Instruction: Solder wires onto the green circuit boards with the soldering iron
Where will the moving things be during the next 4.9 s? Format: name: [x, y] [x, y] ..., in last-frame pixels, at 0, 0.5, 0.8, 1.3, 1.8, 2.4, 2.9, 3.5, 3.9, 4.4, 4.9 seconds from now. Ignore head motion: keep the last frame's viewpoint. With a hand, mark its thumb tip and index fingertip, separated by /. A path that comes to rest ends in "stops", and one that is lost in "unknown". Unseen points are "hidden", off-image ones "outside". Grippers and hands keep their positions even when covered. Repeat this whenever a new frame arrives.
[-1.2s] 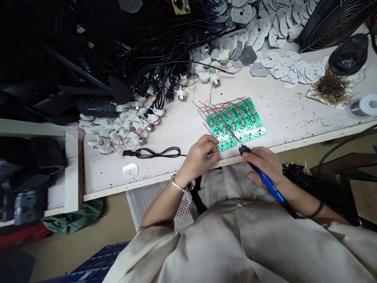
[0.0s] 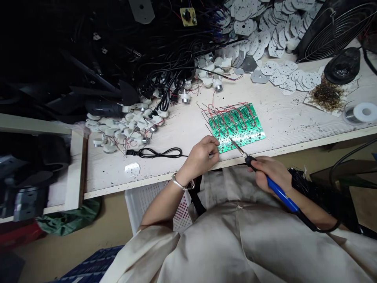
blue soldering iron: hidden [273, 160] [269, 149] [265, 152] [264, 153] [262, 152] [262, 152] [261, 152] [261, 152] [261, 153] [264, 148]
green circuit board panel with red wires: [237, 127] [235, 128] [235, 129] [233, 133] stops
bundled black power cord: [160, 153] [156, 154] [157, 154] [150, 158] [148, 159] [149, 158] [146, 158] [147, 157] [147, 157] [147, 157] [145, 155]
left hand: [215, 153]/[216, 157] [215, 154]/[216, 158] [215, 154]/[217, 158] [215, 159]/[217, 161] [210, 143]/[208, 148] [210, 143]/[212, 146] [217, 143]/[220, 143] [217, 141]/[220, 143] [218, 141]/[220, 144] [221, 141]/[222, 142] [194, 147]/[195, 146]

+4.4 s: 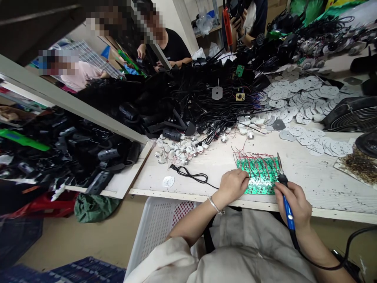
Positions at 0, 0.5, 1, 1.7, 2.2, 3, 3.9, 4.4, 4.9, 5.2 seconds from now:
blue soldering iron: [286, 203] [289, 198] [258, 195] [274, 203] [274, 202] [283, 203] [259, 195] [258, 194] [271, 200] [261, 191]
bundled black power cord: hidden hidden hidden hidden [210, 137] [199, 146] [208, 161] [209, 162] [207, 160] [206, 159]
left hand: [247, 179]/[247, 180] [223, 177]/[224, 176] [238, 186]/[240, 182] [205, 149]/[206, 150] [205, 134]/[204, 131] [229, 153]/[235, 152] [242, 184]/[244, 185] [241, 182]/[241, 184] [233, 173]/[233, 175] [234, 170]/[234, 172]
right hand: [277, 189]/[276, 184] [279, 189]/[277, 183] [251, 186]/[246, 179] [265, 194]/[263, 185] [265, 192]/[263, 185] [269, 192]/[269, 185] [247, 185]/[245, 186] [248, 183]/[245, 184] [259, 192]/[257, 182] [253, 183]/[250, 173]

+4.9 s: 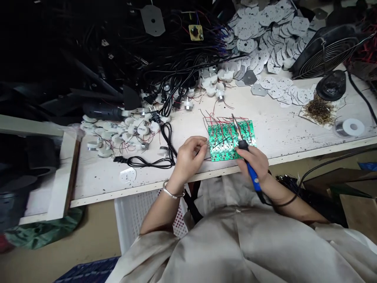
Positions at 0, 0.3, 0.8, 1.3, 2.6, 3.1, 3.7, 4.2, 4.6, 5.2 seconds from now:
blue soldering iron: [250, 164] [238, 158] [256, 159] [253, 181] hidden [254, 178] [253, 172] [255, 172] [269, 163] [268, 156]
green circuit board panel with red wires: [232, 141] [233, 141] [238, 136] stops
left hand: [206, 147]/[206, 149] [207, 143]/[207, 146] [214, 146]/[214, 149] stops
right hand: [237, 160]/[234, 151] [229, 151]/[225, 142] [241, 155]/[238, 145] [240, 171]/[234, 165] unknown

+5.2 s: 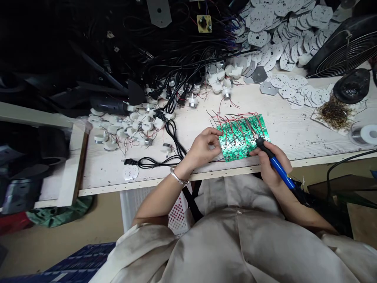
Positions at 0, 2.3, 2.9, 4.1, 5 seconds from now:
blue soldering iron: [274, 161] hidden [282, 161] [285, 159] [258, 168]
bundled black power cord: hidden hidden hidden [163, 135] [153, 143]
left hand: [217, 148]/[217, 150] [194, 116]/[203, 112] [186, 79]/[184, 77] [177, 127]/[175, 124] [215, 138]/[216, 141]

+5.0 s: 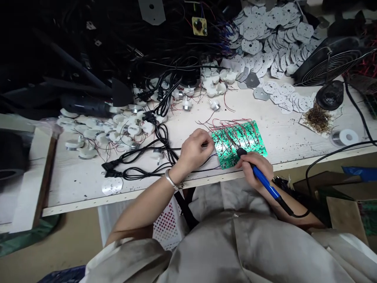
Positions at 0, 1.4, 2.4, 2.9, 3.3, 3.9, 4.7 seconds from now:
blue soldering iron: [257, 172] [254, 174] [251, 174] [248, 174] [249, 174] [249, 173] [246, 171]
right hand: [243, 163]/[241, 159] [239, 165]/[236, 162] [237, 164]/[233, 163] [235, 165]/[230, 163] [237, 166]/[232, 162] [237, 165]/[232, 162] [233, 162]/[229, 158]

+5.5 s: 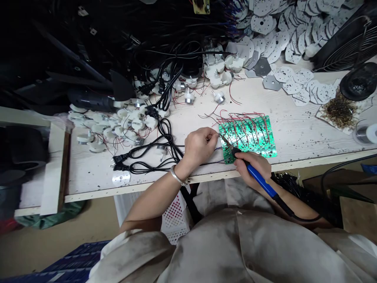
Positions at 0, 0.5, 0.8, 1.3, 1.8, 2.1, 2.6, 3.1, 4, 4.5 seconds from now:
blue soldering iron: [252, 170] [254, 169] [254, 170] [251, 162] [255, 174] [252, 175] [251, 174] [255, 174] [286, 160] [279, 161]
right hand: [238, 160]/[234, 155] [239, 160]/[236, 155] [240, 160]/[237, 155] [238, 155]/[236, 145] [241, 164]/[238, 158] [238, 165]/[234, 159] [238, 164]/[235, 158] [242, 164]/[238, 157] [271, 153]/[277, 143] [268, 151]/[270, 144]

